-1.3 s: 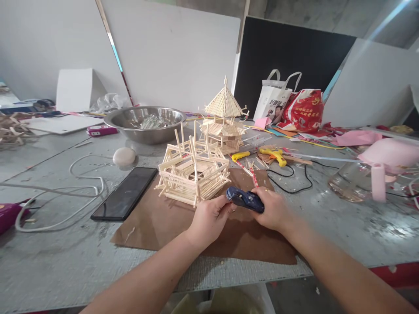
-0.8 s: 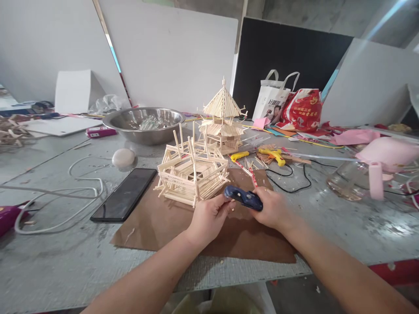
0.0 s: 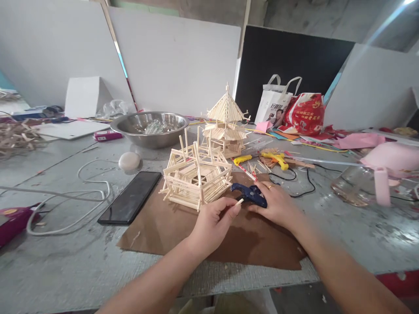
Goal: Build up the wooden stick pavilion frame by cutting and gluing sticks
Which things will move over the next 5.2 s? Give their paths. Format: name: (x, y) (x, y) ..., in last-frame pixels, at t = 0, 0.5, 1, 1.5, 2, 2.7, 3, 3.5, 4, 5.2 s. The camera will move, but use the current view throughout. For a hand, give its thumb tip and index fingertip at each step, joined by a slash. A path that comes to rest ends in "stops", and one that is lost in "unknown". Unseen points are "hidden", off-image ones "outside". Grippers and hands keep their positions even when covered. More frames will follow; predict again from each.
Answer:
blue cutting pliers: (253, 195) (248, 199) (245, 184) stops
short wooden stick: (239, 202) (226, 194) (214, 183) (209, 173) (206, 171) (201, 172) (202, 172) (202, 170) (201, 171) (209, 178)
left hand: (238, 207)/(240, 211) (221, 196)/(220, 203) (210, 182)/(208, 189) (202, 173)/(198, 183) (194, 177)/(186, 177) (192, 175)/(195, 180) (193, 177)/(192, 187) (194, 176)/(190, 187) (193, 177)/(189, 189) unknown
right hand: (249, 207)/(253, 185) (253, 196)/(251, 191) (221, 178)/(216, 179) (218, 170)/(213, 169) (213, 168)/(210, 168) (210, 169)/(207, 167) (211, 170)/(209, 169) (209, 170)/(207, 168) (209, 170)/(206, 168) (217, 177)/(212, 176)

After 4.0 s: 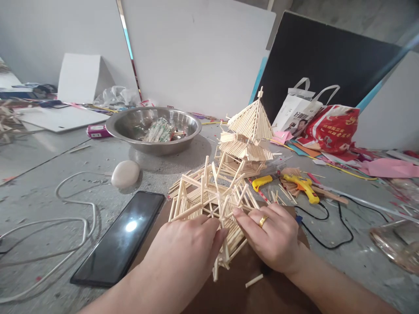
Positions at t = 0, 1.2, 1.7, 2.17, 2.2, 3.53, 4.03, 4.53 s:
short wooden stick: (228, 217) (258, 266) hidden hidden hidden (256, 267) (248, 251) (247, 253)
yellow hot glue gun: (302, 184) (302, 184) (302, 184) (302, 184) (300, 179) (331, 200) (317, 227) (309, 233)
right hand: (240, 218)/(236, 214) (273, 267)/(262, 260) outside (306, 189)/(303, 190) (308, 188)/(305, 189) (325, 219)/(308, 209) (333, 257)/(302, 238) (321, 265)/(302, 253)

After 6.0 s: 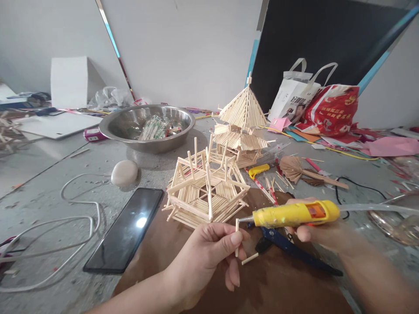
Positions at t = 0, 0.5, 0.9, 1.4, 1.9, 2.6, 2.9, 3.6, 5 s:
short wooden stick: (237, 237) (239, 239) (235, 239) (230, 232) stops
yellow hot glue gun: hidden hidden (309, 217) (308, 235) (304, 234) (303, 235) (304, 236) (304, 236) (316, 169)
left hand: (245, 235)/(250, 245) (246, 236)/(251, 245) (242, 237)/(231, 241) (235, 229)/(224, 236) (236, 230)/(226, 238) (234, 228)/(226, 238) (236, 229)/(227, 239) (235, 229)/(224, 243) (233, 229)/(222, 240)

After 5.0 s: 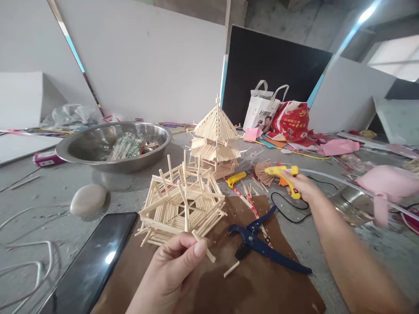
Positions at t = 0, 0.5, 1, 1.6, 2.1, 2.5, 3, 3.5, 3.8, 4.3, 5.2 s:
short wooden stick: (204, 246) (201, 247) (198, 244) (191, 236) (189, 233) (190, 233) (190, 234) stops
yellow hot glue gun: (284, 174) (276, 177) (269, 179) (258, 172) (259, 209) (260, 270) (260, 270) (260, 270) (260, 271) (260, 271) (264, 269)
left hand: (205, 243)/(197, 258) (201, 242)/(193, 253) (197, 240)/(193, 255) (187, 232)/(184, 248) (186, 226)/(182, 240) (186, 225)/(182, 238) (187, 226)/(182, 242) (186, 226)/(183, 240) (187, 226)/(183, 240) (186, 229)/(183, 242) (188, 228)/(183, 243)

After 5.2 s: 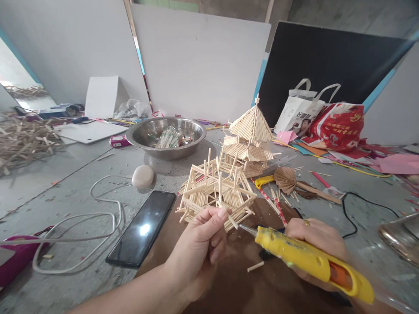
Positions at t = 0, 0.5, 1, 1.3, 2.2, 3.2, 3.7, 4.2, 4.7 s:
short wooden stick: (230, 218) (231, 218) (230, 218) (231, 216) (230, 220) (232, 218) (249, 200) (237, 198) (238, 196)
yellow hot glue gun: (310, 261) (333, 164) (303, 173) (292, 177) stops
left hand: (226, 210)/(221, 222) (228, 212)/(221, 226) (228, 211)/(223, 228) (228, 212)/(224, 222) (227, 212)/(225, 225) (243, 227)/(241, 219) (227, 220)/(226, 211) (233, 229)/(241, 221) (236, 238)/(249, 222)
right hand: (289, 252)/(293, 253) (327, 164)/(316, 172) unknown

